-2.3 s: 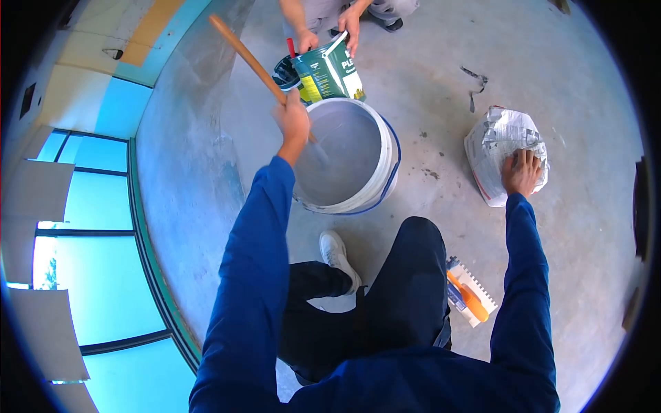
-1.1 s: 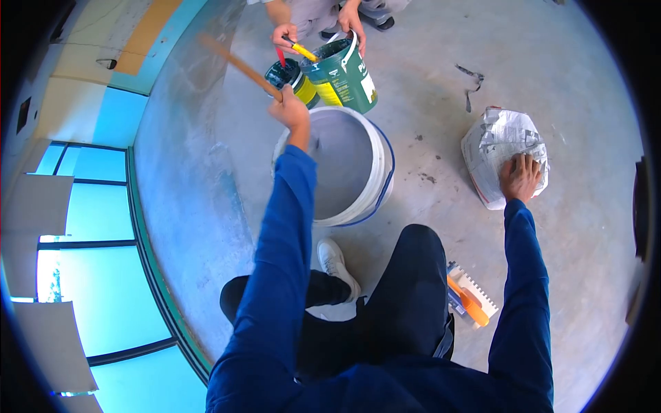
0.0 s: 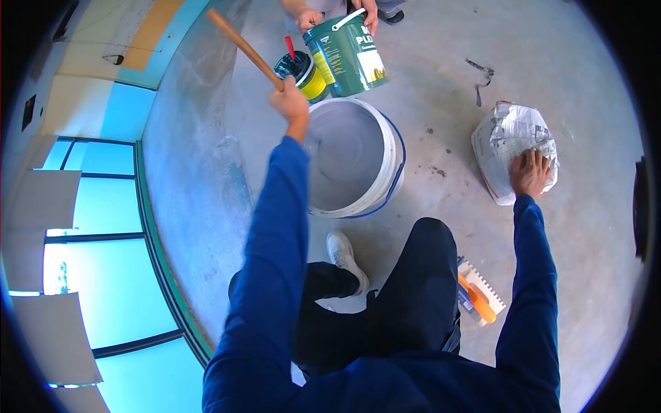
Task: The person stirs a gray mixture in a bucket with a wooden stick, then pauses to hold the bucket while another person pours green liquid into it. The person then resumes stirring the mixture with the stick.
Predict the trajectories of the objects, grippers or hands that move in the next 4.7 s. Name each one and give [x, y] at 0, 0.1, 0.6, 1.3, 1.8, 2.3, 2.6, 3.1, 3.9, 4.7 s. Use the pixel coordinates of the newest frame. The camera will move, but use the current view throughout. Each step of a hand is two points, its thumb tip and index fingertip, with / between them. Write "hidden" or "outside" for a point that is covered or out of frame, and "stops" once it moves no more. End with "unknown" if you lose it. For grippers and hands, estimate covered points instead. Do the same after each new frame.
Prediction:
long wooden stirring stick: [274, 80] [279, 93] [283, 66] [282, 107] [232, 83] [274, 108] [251, 88] [280, 132] [317, 131] [309, 127]
left hand: [286, 78]/[292, 90] [294, 83]/[299, 95] [296, 69]/[300, 79] [301, 97]/[304, 107] [233, 60]/[233, 76] [296, 106]/[299, 113] [264, 75]/[264, 88] [311, 133]/[305, 149] [346, 136]/[342, 148] [335, 120]/[332, 135]

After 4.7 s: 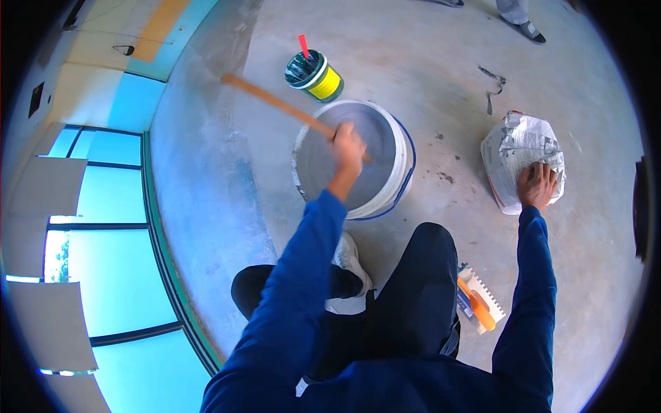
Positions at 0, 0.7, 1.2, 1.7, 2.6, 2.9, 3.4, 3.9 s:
long wooden stirring stick: [321, 128] [332, 106] [292, 87] [279, 123] [302, 112] stops
left hand: [348, 122]/[344, 137] [353, 107]/[354, 115] [307, 90]/[309, 93] [303, 134]/[302, 146] [325, 121]/[313, 117] [330, 129]/[334, 128] [341, 128]/[344, 129] [341, 119]/[344, 122]
right hand: [531, 169]/[534, 167] [531, 171]/[536, 170] [529, 171]/[535, 169] [286, 153]/[301, 130] [293, 130]/[299, 124] [304, 131]/[314, 125] [304, 132]/[318, 121] [316, 131]/[321, 124]

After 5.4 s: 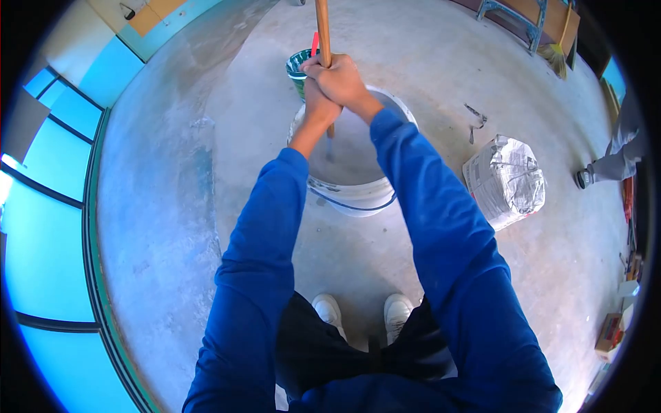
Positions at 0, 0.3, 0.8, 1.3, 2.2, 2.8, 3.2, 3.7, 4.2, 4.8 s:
long wooden stirring stick: [325, 60] [333, 72] [323, 77] [313, 64] [331, 61] [308, 62] [361, 62] [340, 63] [317, 61] [310, 27]
left hand: [345, 74]/[344, 79] [370, 88]/[370, 90] [347, 79]/[345, 80] [334, 79]/[333, 80] [360, 69]/[362, 73] [329, 73]/[328, 74] [387, 89]/[387, 94] [357, 68]/[351, 67] [339, 78]/[341, 76] [316, 41]/[292, 36]
right hand: [311, 72]/[309, 68] [340, 86]/[341, 81] [317, 88]/[312, 86] [305, 76]/[299, 76] [331, 74]/[334, 71] [300, 74]/[300, 71] [358, 79]/[365, 78] [333, 75]/[347, 72] [298, 76]/[317, 79] [306, 70]/[305, 81]

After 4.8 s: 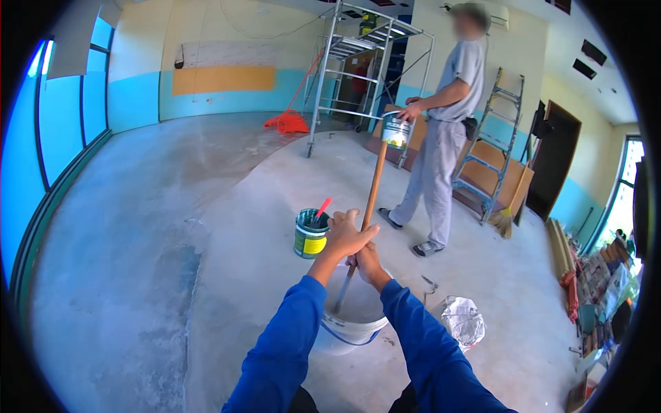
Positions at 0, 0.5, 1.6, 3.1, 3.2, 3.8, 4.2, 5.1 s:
long wooden stirring stick: [369, 213] [374, 208] [350, 249] [381, 224] [358, 223] [366, 226] [394, 254] [354, 235]
left hand: [378, 227]/[356, 213] [352, 176]/[346, 173] [361, 355]/[360, 350] [364, 380]/[364, 373] [366, 379]/[366, 372] [365, 377]/[366, 370] [370, 380]/[370, 372] [363, 383]/[364, 379]
right hand: [351, 238]/[347, 244] [355, 212]/[357, 225] [334, 256]/[338, 264] [366, 230]/[369, 239] [344, 228]/[345, 235] [352, 234]/[354, 242] [377, 261]/[383, 270] [338, 238]/[338, 247]

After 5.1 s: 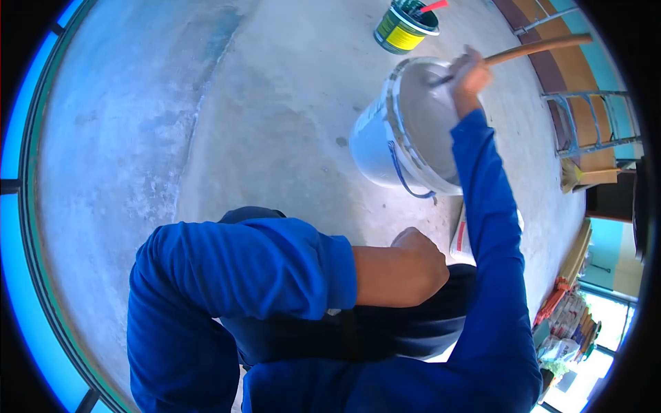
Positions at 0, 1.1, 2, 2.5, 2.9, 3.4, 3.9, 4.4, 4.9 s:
long wooden stirring stick: [494, 60] [508, 63] [524, 62] [539, 92] [517, 50] [528, 75] [492, 74] [541, 68] [498, 83]
left hand: [406, 279]/[410, 273] [409, 267]/[414, 262] [416, 267]/[419, 260] [416, 272]/[418, 263] [416, 266]/[419, 258] [416, 270]/[421, 258] [419, 271]/[423, 257] [419, 274]/[423, 260] [418, 268]/[424, 254]
right hand: [468, 47]/[463, 57] [485, 50]/[483, 66] [504, 48]/[495, 51] [511, 80]/[519, 98] [496, 32]/[499, 53] [499, 66]/[507, 87] [467, 65]/[469, 81] [542, 41]/[549, 59] [466, 69]/[471, 85]

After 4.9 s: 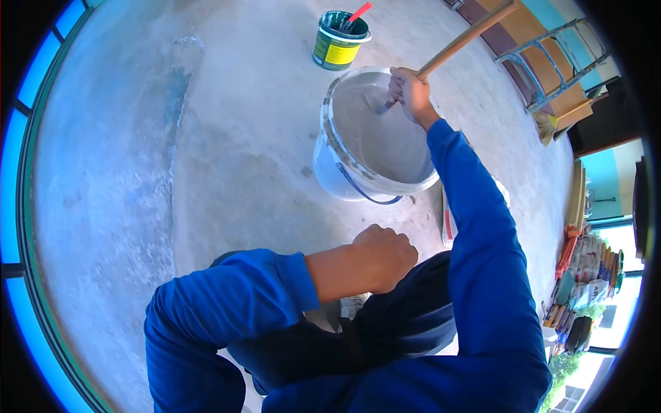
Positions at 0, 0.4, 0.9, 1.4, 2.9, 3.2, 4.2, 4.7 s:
long wooden stirring stick: [428, 69] [447, 47] [405, 60] [443, 62] [408, 70] [444, 67] [412, 51] [371, 67]
right hand: [392, 68]/[402, 82] [418, 50]/[436, 66] [372, 57]/[380, 71] [412, 66]/[431, 82] [373, 71]/[386, 85] [413, 70]/[429, 87] [381, 69]/[398, 84] [341, 81]/[352, 94]

